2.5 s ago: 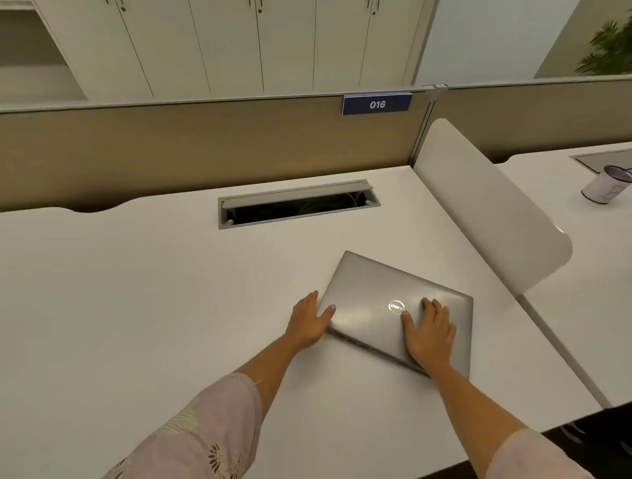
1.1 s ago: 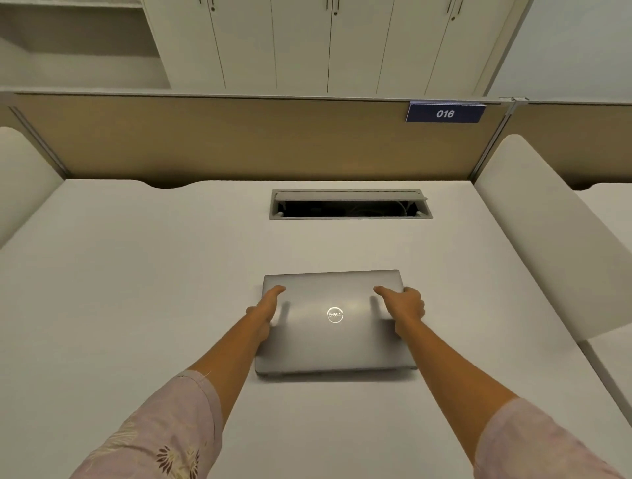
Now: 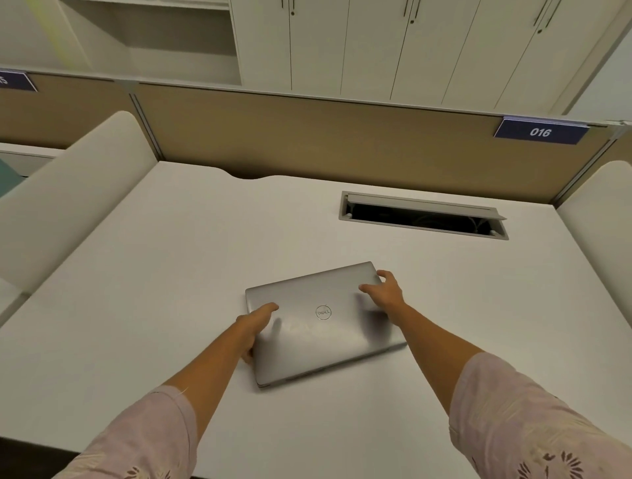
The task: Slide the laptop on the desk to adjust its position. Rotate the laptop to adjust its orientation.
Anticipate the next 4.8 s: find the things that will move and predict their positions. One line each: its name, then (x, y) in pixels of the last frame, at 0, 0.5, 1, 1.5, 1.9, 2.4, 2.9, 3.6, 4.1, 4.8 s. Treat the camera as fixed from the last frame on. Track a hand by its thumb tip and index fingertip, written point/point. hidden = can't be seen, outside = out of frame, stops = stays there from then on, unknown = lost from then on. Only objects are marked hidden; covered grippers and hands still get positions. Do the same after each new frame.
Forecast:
silver Dell laptop: (324, 314) (322, 314) (323, 314) (325, 317) (337, 313) (349, 313) (351, 313) (352, 315) (353, 315) (347, 302)
left hand: (280, 307)/(253, 329) (290, 270)/(275, 270) (311, 289)/(296, 290) (326, 292)/(301, 283) (327, 292)/(289, 292) (343, 300)/(320, 335) (353, 306)/(349, 345) (313, 281)/(295, 268) (322, 284)/(300, 277) (309, 278)/(293, 286)
right hand: (360, 287)/(377, 273) (367, 298)/(373, 287) (355, 364)/(359, 369) (353, 346)/(356, 356) (392, 294)/(385, 311) (375, 258)/(377, 273) (363, 258)/(364, 267) (419, 329)/(436, 315) (411, 352)/(417, 357) (413, 308)/(415, 319)

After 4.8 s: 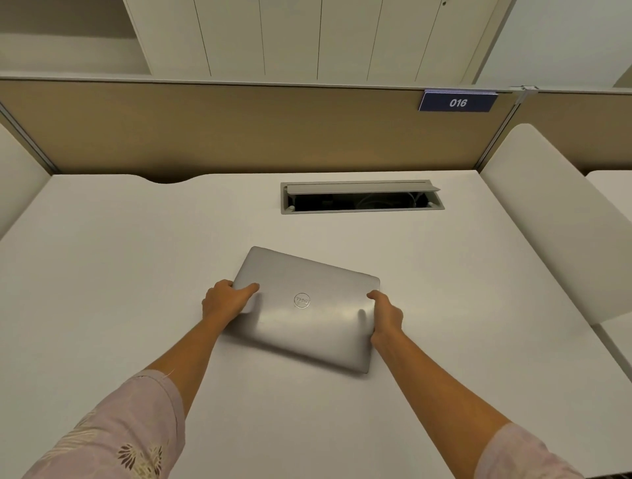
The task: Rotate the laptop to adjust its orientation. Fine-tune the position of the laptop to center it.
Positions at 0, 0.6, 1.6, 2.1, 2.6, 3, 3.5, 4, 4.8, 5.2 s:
silver Dell laptop: (302, 301) (295, 289) stops
left hand: (257, 285)/(242, 296) (244, 290)/(229, 301) (275, 335)/(268, 295) (274, 349)/(266, 315) (269, 400)/(262, 357) (267, 415)/(261, 371) (266, 416)/(259, 372) (267, 416)/(261, 372) (258, 346)/(212, 327) (257, 348)/(214, 325)
right hand: (367, 295)/(371, 305) (355, 263)/(376, 265) (314, 333)/(303, 309) (313, 350)/(308, 320) (302, 399)/(304, 358) (293, 415)/(299, 370) (292, 419)/(299, 372) (303, 420)/(301, 374) (328, 374)/(347, 337) (321, 364)/(349, 330)

